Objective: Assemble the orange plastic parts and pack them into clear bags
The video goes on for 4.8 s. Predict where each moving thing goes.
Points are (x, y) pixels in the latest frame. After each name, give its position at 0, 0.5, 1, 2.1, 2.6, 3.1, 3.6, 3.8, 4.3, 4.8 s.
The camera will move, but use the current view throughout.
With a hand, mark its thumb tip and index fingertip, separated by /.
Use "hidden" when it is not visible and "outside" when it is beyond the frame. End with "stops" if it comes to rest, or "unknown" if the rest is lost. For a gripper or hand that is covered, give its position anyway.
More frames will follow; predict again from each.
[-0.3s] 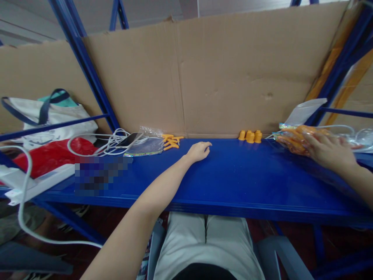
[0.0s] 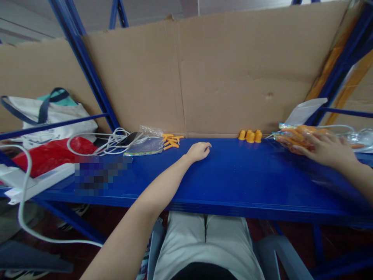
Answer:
orange T-shaped corkscrew handle: (171, 145) (171, 145) hidden (193, 147) (195, 150) (203, 149) stops
orange bell-shaped corkscrew sleeve: (250, 138) (250, 138) (250, 137) (249, 138) (249, 138) (235, 140) (221, 141) (220, 142) (225, 144) (222, 148)
left hand: (207, 148)/(211, 147) (196, 143)/(198, 141) (178, 148)/(179, 144) (190, 139)/(192, 141) (192, 149)/(198, 145) (198, 152)/(202, 151) (200, 151)/(200, 150) stops
right hand: (296, 145)/(302, 133) (264, 135)/(265, 128) (247, 139)/(251, 130) (247, 142)/(249, 143) (245, 142)/(248, 143) unknown

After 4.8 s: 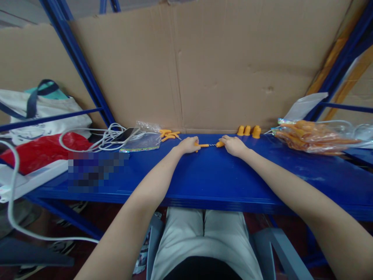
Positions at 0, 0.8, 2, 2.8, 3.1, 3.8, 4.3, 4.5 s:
right hand: (226, 142)/(220, 141) (217, 146)/(212, 136) (217, 134)/(220, 146) (217, 136)/(220, 147) (218, 140)/(217, 142) (216, 136)/(218, 144) (214, 140)/(219, 145) (214, 139)/(220, 146)

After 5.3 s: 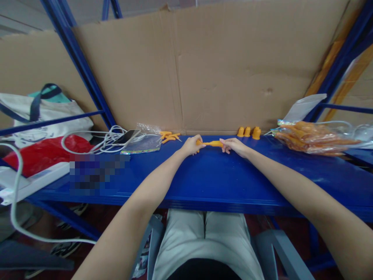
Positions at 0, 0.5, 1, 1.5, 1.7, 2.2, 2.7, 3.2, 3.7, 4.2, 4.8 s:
orange T-shaped corkscrew handle: (202, 143) (202, 144) (203, 144) (203, 143) (204, 143) (205, 142) (203, 142) (206, 139) (225, 137) stops
orange bell-shaped corkscrew sleeve: (216, 144) (216, 144) (217, 143) (216, 143) (217, 143) (219, 143) (213, 146) (213, 146) hidden hidden (228, 141)
left hand: (204, 146)/(202, 143) (204, 146)/(202, 143) (206, 146)/(203, 143) (206, 145)/(203, 143) (206, 146)/(204, 143) (207, 145)/(205, 142) (201, 144)/(203, 139) (203, 148)/(205, 139) (200, 146)/(201, 141) (182, 142)/(180, 138) (190, 144)/(192, 143)
right hand: (216, 138)/(221, 147) (215, 142)/(218, 145) (217, 136)/(220, 149) (216, 138)/(219, 146) (217, 136)/(221, 148) (220, 136)/(223, 148) (213, 145)/(216, 148) (211, 150)/(215, 146) (227, 143)/(226, 138) (220, 145)/(218, 137) (217, 147)/(213, 147)

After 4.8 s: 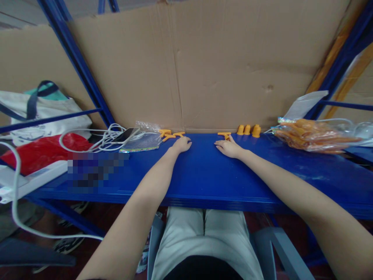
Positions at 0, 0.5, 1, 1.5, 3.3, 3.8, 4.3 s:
orange T-shaped corkscrew handle: (178, 135) (192, 138) (194, 139) (194, 139) (193, 138) (196, 141) (192, 141)
orange bell-shaped corkscrew sleeve: (256, 133) (256, 133) (256, 133) hidden hidden (248, 138) (248, 138)
left hand: (190, 142)/(191, 141) (201, 143)/(207, 138) (196, 144)/(198, 140) (197, 144)/(198, 140) (197, 143)/(197, 138) (193, 142)/(194, 141) (190, 143)/(189, 142)
right hand: (217, 146)/(212, 145) (217, 145)/(212, 145) (217, 146)/(212, 145) (231, 124)/(227, 119) unknown

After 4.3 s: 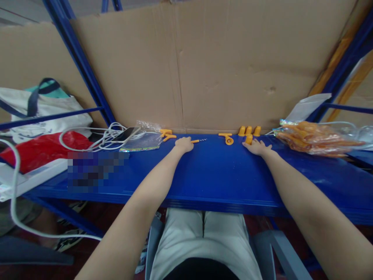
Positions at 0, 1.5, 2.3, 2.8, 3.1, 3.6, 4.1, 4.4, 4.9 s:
orange T-shaped corkscrew handle: (193, 142) (199, 145) (200, 145) (202, 145) (202, 146) (202, 144) (201, 141) stops
orange bell-shaped corkscrew sleeve: (249, 139) (222, 143) (221, 142) (225, 143) (217, 145) (215, 142) (215, 142) (217, 142) (218, 141)
left hand: (191, 143)/(189, 142) (198, 146)/(197, 145) (200, 148)/(200, 146) (202, 147)/(201, 147) (202, 147)/(201, 146) (201, 146)/(200, 144) (201, 145)/(202, 141) stops
right hand: (242, 141)/(246, 140) (228, 143)/(224, 139) (226, 144)/(223, 139) (231, 144)/(225, 139) (223, 146)/(217, 140) (216, 141)/(218, 147) (218, 140)/(218, 146) (219, 140)/(222, 147) (220, 136)/(221, 144)

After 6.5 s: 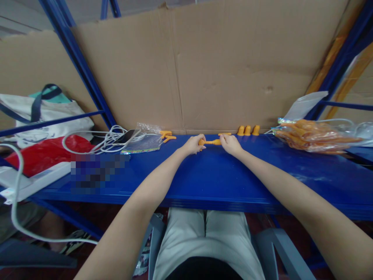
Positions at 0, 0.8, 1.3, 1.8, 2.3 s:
right hand: (219, 135)/(219, 142) (219, 139)/(217, 135) (217, 139)/(216, 140) (215, 136)/(219, 142) (221, 138)/(221, 145)

